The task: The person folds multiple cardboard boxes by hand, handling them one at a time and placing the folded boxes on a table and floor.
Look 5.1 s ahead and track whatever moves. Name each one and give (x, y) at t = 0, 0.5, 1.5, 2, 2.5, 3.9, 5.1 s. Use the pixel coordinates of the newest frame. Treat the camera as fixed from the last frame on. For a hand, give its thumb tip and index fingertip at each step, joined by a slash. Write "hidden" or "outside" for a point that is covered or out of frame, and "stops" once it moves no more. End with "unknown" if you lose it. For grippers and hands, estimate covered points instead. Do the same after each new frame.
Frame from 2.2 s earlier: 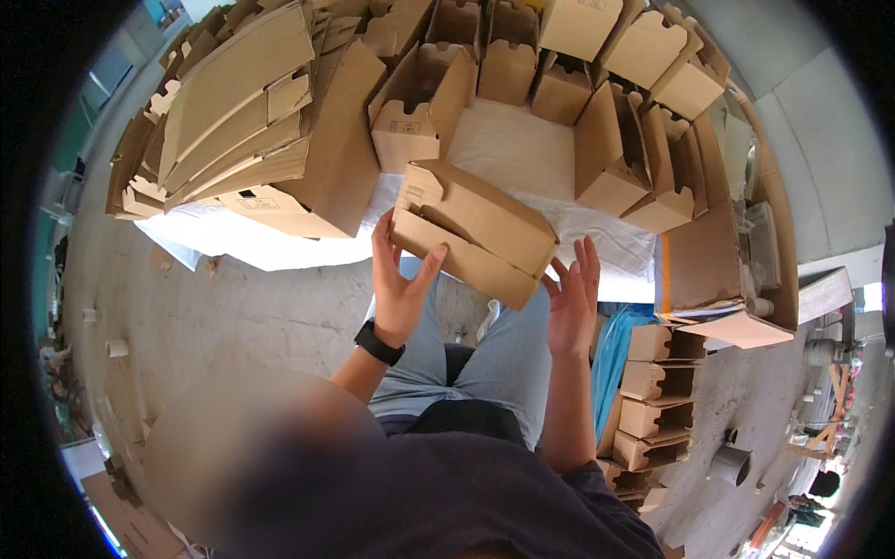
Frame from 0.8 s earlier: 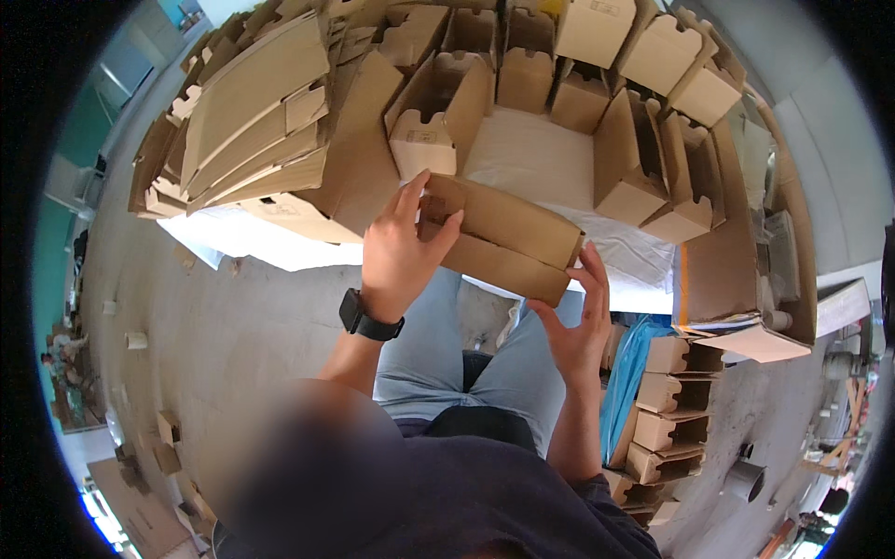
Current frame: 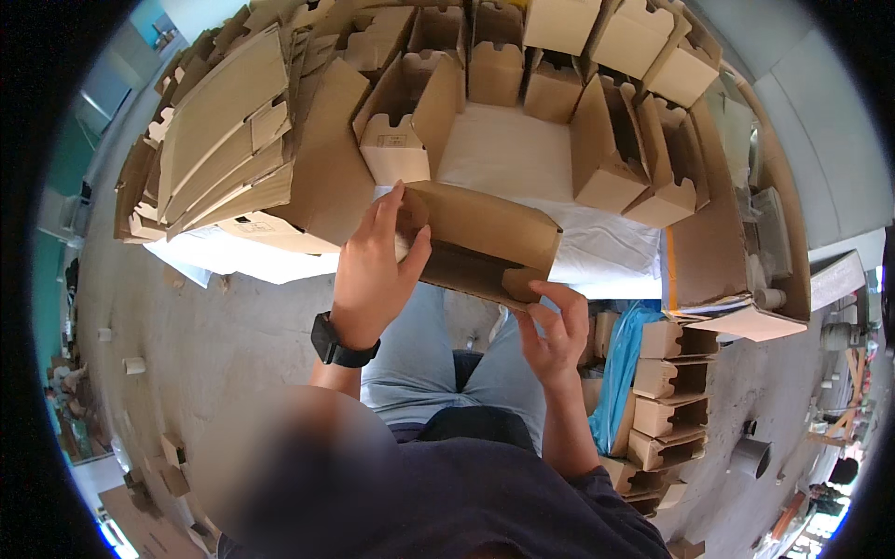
brown cardboard box: (477, 243) (473, 257) (481, 261) (485, 260) (489, 258) (524, 257) (199, 124)
left hand: (428, 235)/(403, 187) (394, 239)/(388, 196) (395, 262)/(406, 199) (399, 246)/(408, 208) (420, 265)/(417, 209) (433, 279)/(425, 252) (230, 153)/(237, 135)
right hand: (525, 313)/(532, 306) (528, 323)/(529, 328) (541, 325)/(524, 292) (543, 322)/(561, 299) (530, 316)/(571, 291) (602, 295)/(620, 281) (614, 301)/(621, 280)

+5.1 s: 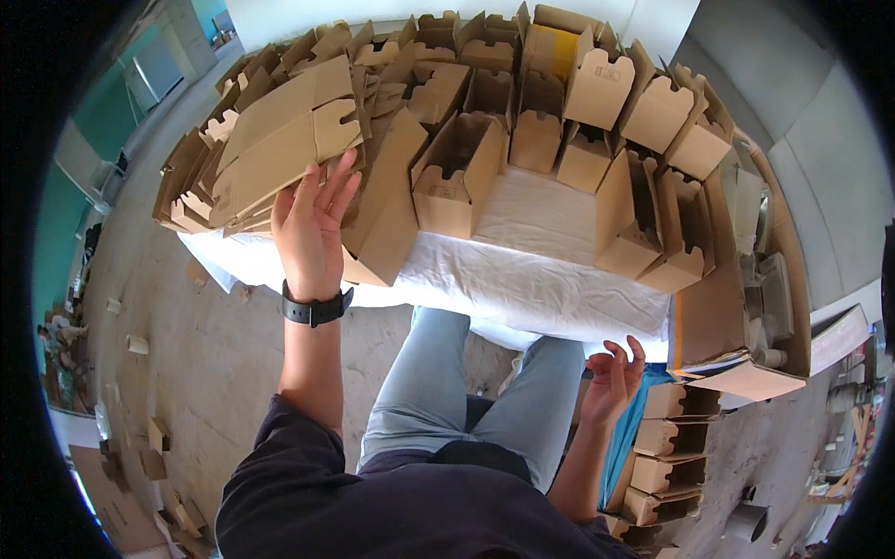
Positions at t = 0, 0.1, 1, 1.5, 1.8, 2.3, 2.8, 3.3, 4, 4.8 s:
brown cardboard box: (288, 137) (287, 138) (291, 138) (295, 134) (302, 135) (305, 147) stops
left hand: (307, 171)/(314, 157) (312, 173)/(320, 160) (313, 171)/(336, 157) (309, 159)/(340, 146) (309, 164)/(340, 149) (299, 181)/(344, 156) (448, 350)/(446, 349) (448, 346)/(446, 345) (436, 345)/(438, 341) (444, 352)/(445, 349)
right hand: (622, 355)/(630, 337) (624, 355)/(631, 338) (621, 355)/(629, 337) (619, 355)/(624, 339) (617, 355)/(623, 339) (552, 377)/(558, 364) (551, 411)/(556, 398) (466, 516)/(463, 517) (521, 479)/(523, 474) (540, 488)/(547, 487)

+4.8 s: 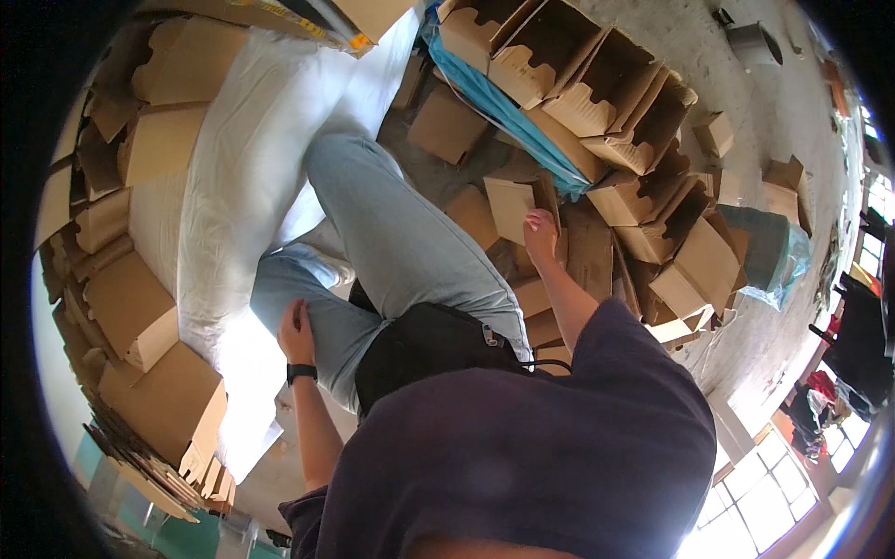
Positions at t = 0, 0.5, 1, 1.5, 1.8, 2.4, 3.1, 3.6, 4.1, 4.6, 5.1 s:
brown cardboard box: (520, 207) (491, 206) (431, 175) (273, 282) (254, 301) (211, 336) (209, 313) (180, 370) (205, 336) (212, 330) (475, 128)
left hand: (301, 307)/(301, 301) (303, 304)/(303, 298) (306, 302)/(305, 296) (326, 368)/(233, 320) (294, 366)/(207, 347) (212, 381)/(211, 339) (221, 364)/(218, 326) (217, 446)/(177, 405) (251, 383)/(175, 402) (229, 432)/(209, 385) (277, 307)/(236, 273)
right hand: (526, 222)/(530, 213) (536, 222)/(541, 215) (519, 182)/(513, 164) (387, 226)/(363, 203) (344, 238)/(333, 219) (223, 263)/(209, 214) (208, 312)/(181, 249) (226, 248)/(214, 196) (223, 280)/(203, 229) (264, 349)/(222, 238) (534, 193)/(536, 180)

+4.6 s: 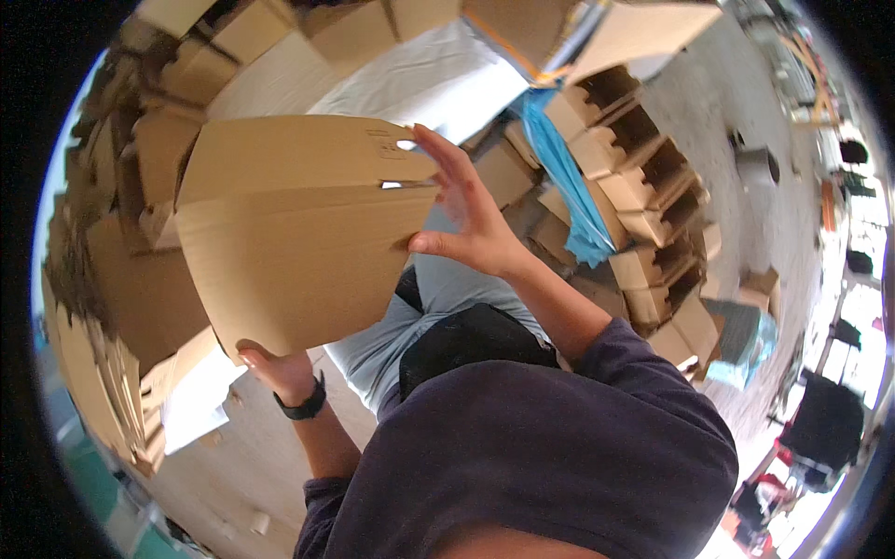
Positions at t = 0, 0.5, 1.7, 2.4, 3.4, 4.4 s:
brown cardboard box: (305, 226) (571, 174) (539, 264) stops
brown cardboard box: (685, 335) (685, 335) (685, 335) (685, 335) (693, 340) (718, 347)
left hand: (245, 356)/(235, 299) (382, 239)/(350, 192) (327, 187)/(296, 141) unknown
right hand: (412, 247)/(414, 138) (608, 228)/(609, 221) (498, 372)/(497, 373) (513, 419)/(518, 422) (701, 357)/(696, 360) (703, 388)/(707, 376)

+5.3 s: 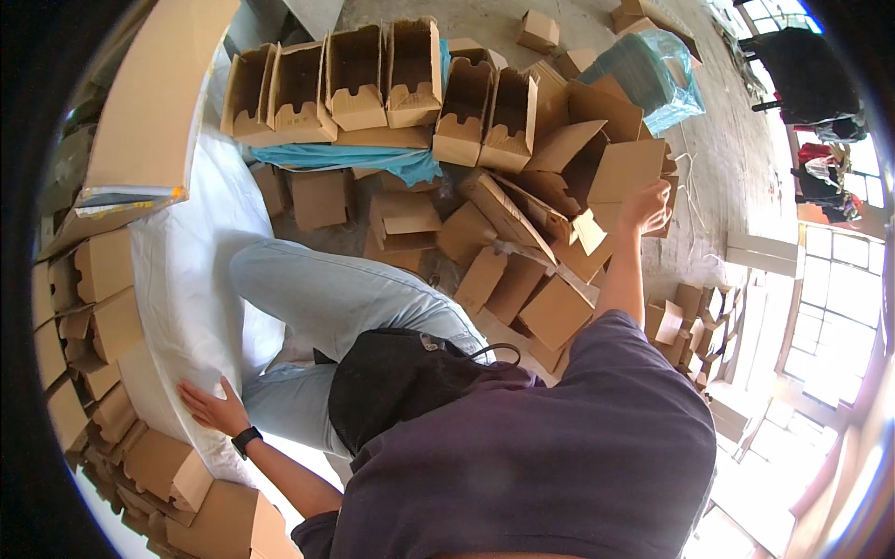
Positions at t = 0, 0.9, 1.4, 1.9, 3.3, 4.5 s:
brown cardboard box: (509, 119) (509, 118) (573, 98) (555, 106) (184, 421) (175, 439)
left hand: (216, 375)/(179, 378) (216, 377)/(177, 379) (216, 377)/(179, 379) (216, 377)/(179, 379) (234, 461)/(205, 474) (214, 454)/(199, 485)
right hand: (649, 177)/(652, 183) (536, 127)/(556, 122) (593, 132)/(589, 122) (575, 126)/(562, 112) (132, 345)/(136, 348) (191, 389)/(155, 367)

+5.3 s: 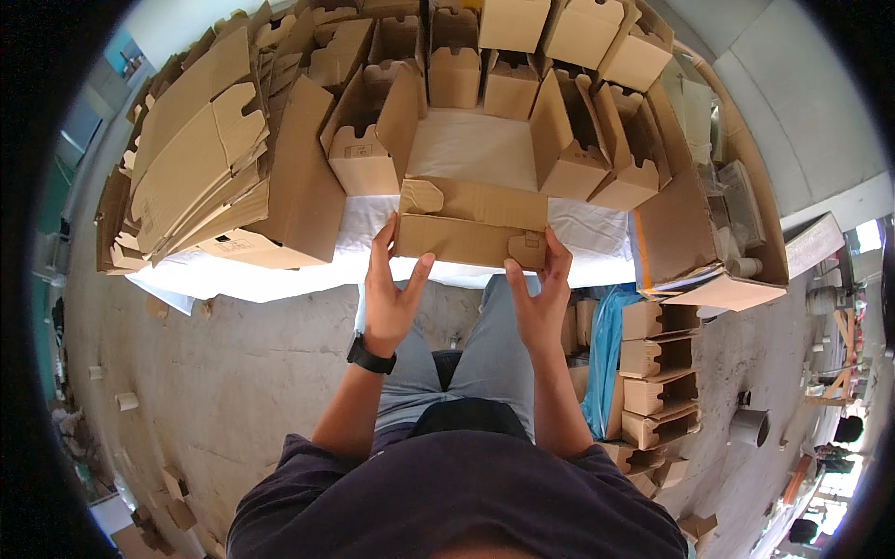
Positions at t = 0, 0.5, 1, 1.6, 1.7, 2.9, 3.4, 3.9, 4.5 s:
brown cardboard box: (471, 224) (471, 228) (473, 229) (470, 230) (472, 231) (473, 227) (476, 231) (480, 235) (484, 187)
left hand: (430, 255)/(396, 216) (419, 272)/(436, 180) (414, 272)/(448, 185) (423, 270)/(439, 206) (427, 262)/(440, 204) (434, 214)/(426, 191) (436, 212)/(414, 173) (433, 220)/(423, 189) (421, 250)/(423, 205)
right hand: (510, 263)/(547, 230) (510, 265)/(549, 231) (510, 268)/(549, 234) (505, 264)/(547, 236) (507, 263)/(549, 235) (515, 257)/(548, 228) (519, 274)/(556, 239) (537, 266)/(562, 239) (535, 276)/(564, 237)

